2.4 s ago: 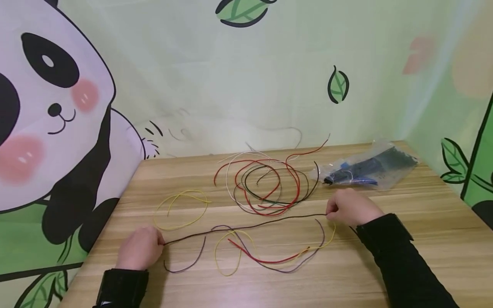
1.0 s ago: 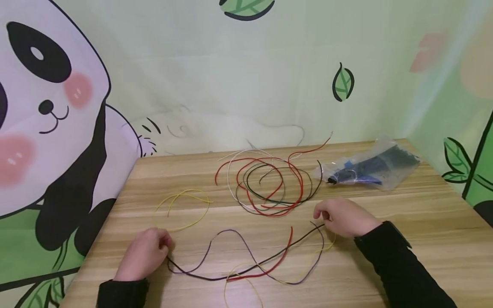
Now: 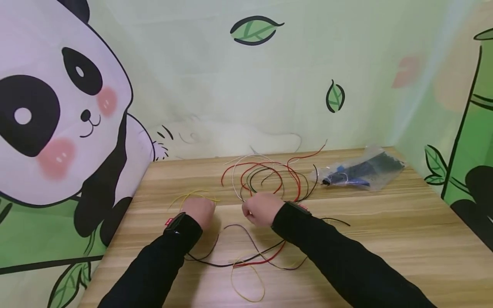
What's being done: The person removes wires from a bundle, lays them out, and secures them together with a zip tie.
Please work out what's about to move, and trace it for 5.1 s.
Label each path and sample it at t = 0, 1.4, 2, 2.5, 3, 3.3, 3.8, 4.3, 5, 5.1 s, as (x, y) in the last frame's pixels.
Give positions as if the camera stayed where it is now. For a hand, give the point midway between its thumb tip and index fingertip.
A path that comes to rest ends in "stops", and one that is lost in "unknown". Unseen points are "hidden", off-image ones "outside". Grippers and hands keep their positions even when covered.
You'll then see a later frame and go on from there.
yellow wire: (196, 196) (231, 210) (236, 211) (245, 215) (256, 214) (258, 216) (261, 221) (261, 239) (258, 248) (259, 249)
left hand: (207, 210) (218, 217) (204, 218) (200, 220) (195, 225) (189, 229) (178, 233) (177, 241) (185, 246) (185, 245)
right hand: (247, 212) (242, 215) (269, 208) (286, 205) (312, 201) (321, 201) (334, 203) (335, 218) (328, 227) (327, 227)

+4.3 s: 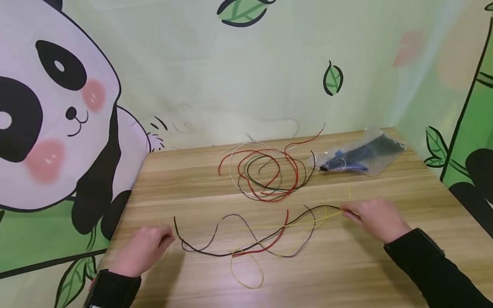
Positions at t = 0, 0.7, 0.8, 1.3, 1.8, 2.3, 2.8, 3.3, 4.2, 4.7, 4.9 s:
yellow wire: (258, 230) (256, 238) (256, 239) (256, 242) (259, 241) (260, 239) (264, 250) stops
left hand: (175, 234) (185, 238) (185, 237) (189, 231) (206, 232) (235, 240) (228, 243) (232, 245) (236, 221) (260, 198) (261, 197)
right hand: (331, 207) (324, 215) (323, 215) (322, 214) (300, 205) (296, 205) (314, 212) (320, 220) (300, 202) (279, 194) (280, 194)

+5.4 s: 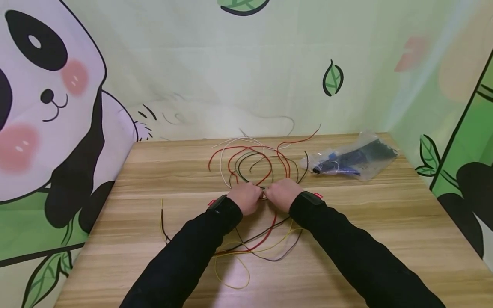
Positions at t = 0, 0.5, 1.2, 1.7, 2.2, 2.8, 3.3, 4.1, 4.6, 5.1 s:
long red wire: (263, 198) (261, 193) (257, 197) (257, 197) (255, 194) (249, 189) (252, 214) (264, 199) (245, 208) (246, 237)
left hand: (253, 196) (250, 191) (238, 195) (227, 191) (221, 189) (207, 178) (217, 192) (234, 205) (178, 221) (188, 231)
right hand: (269, 191) (273, 191) (274, 194) (281, 196) (284, 195) (285, 193) (291, 191) (293, 186) (301, 184) (300, 210)

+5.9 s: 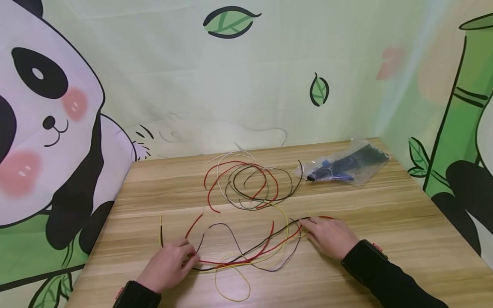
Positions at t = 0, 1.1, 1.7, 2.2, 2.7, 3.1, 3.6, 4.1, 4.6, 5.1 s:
thin dark green wire: (252, 198) (252, 198) (265, 201) (263, 201) (265, 203) (266, 205) (265, 205) (274, 217) (285, 210) (356, 223)
left hand: (200, 250) (247, 217) (255, 208) (255, 207) (251, 207) (245, 208) (236, 202) (239, 214) (232, 212) (236, 215)
right hand: (296, 222) (275, 200) (270, 201) (268, 199) (275, 198) (281, 198) (286, 198) (300, 205) (323, 194) (358, 175)

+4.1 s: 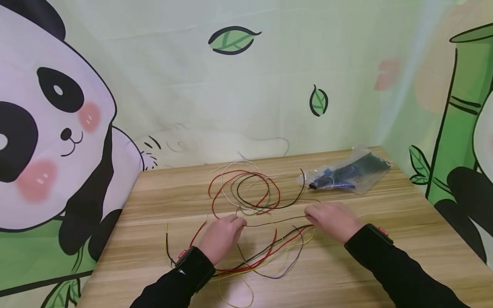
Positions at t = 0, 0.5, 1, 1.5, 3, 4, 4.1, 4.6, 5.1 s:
black wire: (245, 263) (245, 263) (245, 263) (245, 263) (245, 263) (245, 263) (245, 263) (252, 259) (252, 253)
yellow wire: (249, 270) (249, 270) (249, 270) (249, 270) (249, 270) (249, 270) (247, 271) (258, 269) (255, 258)
long red wire: (253, 265) (253, 265) (253, 265) (253, 265) (253, 265) (253, 265) (252, 266) (256, 265) (258, 255)
thin dark green wire: (276, 222) (285, 214) (351, 224) (284, 200) (247, 210) (258, 229) (258, 231) (256, 245) (261, 245)
purple wire: (240, 252) (240, 252) (240, 252) (240, 252) (240, 252) (240, 252) (242, 259) (245, 265) (252, 264)
left hand: (242, 220) (236, 219) (240, 221) (266, 206) (183, 218) (234, 226) (238, 226) (252, 245) (249, 247)
right hand: (302, 211) (324, 200) (356, 180) (305, 188) (305, 197) (262, 224) (256, 228) (256, 241) (274, 235)

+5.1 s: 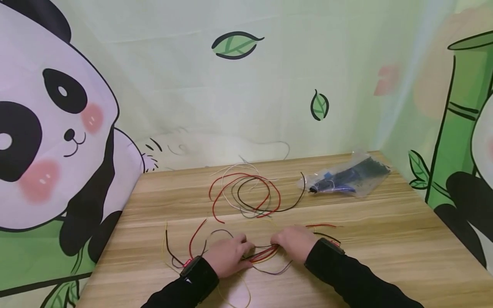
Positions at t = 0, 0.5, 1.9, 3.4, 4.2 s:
purple wire: (253, 266) (251, 263) (247, 258) stops
yellow wire: (244, 282) (243, 277) (224, 270) (228, 259) (228, 259)
left hand: (250, 250) (246, 249) (210, 249) (244, 214) (254, 209)
right hand: (274, 238) (294, 228) (290, 238) (275, 208) (271, 202)

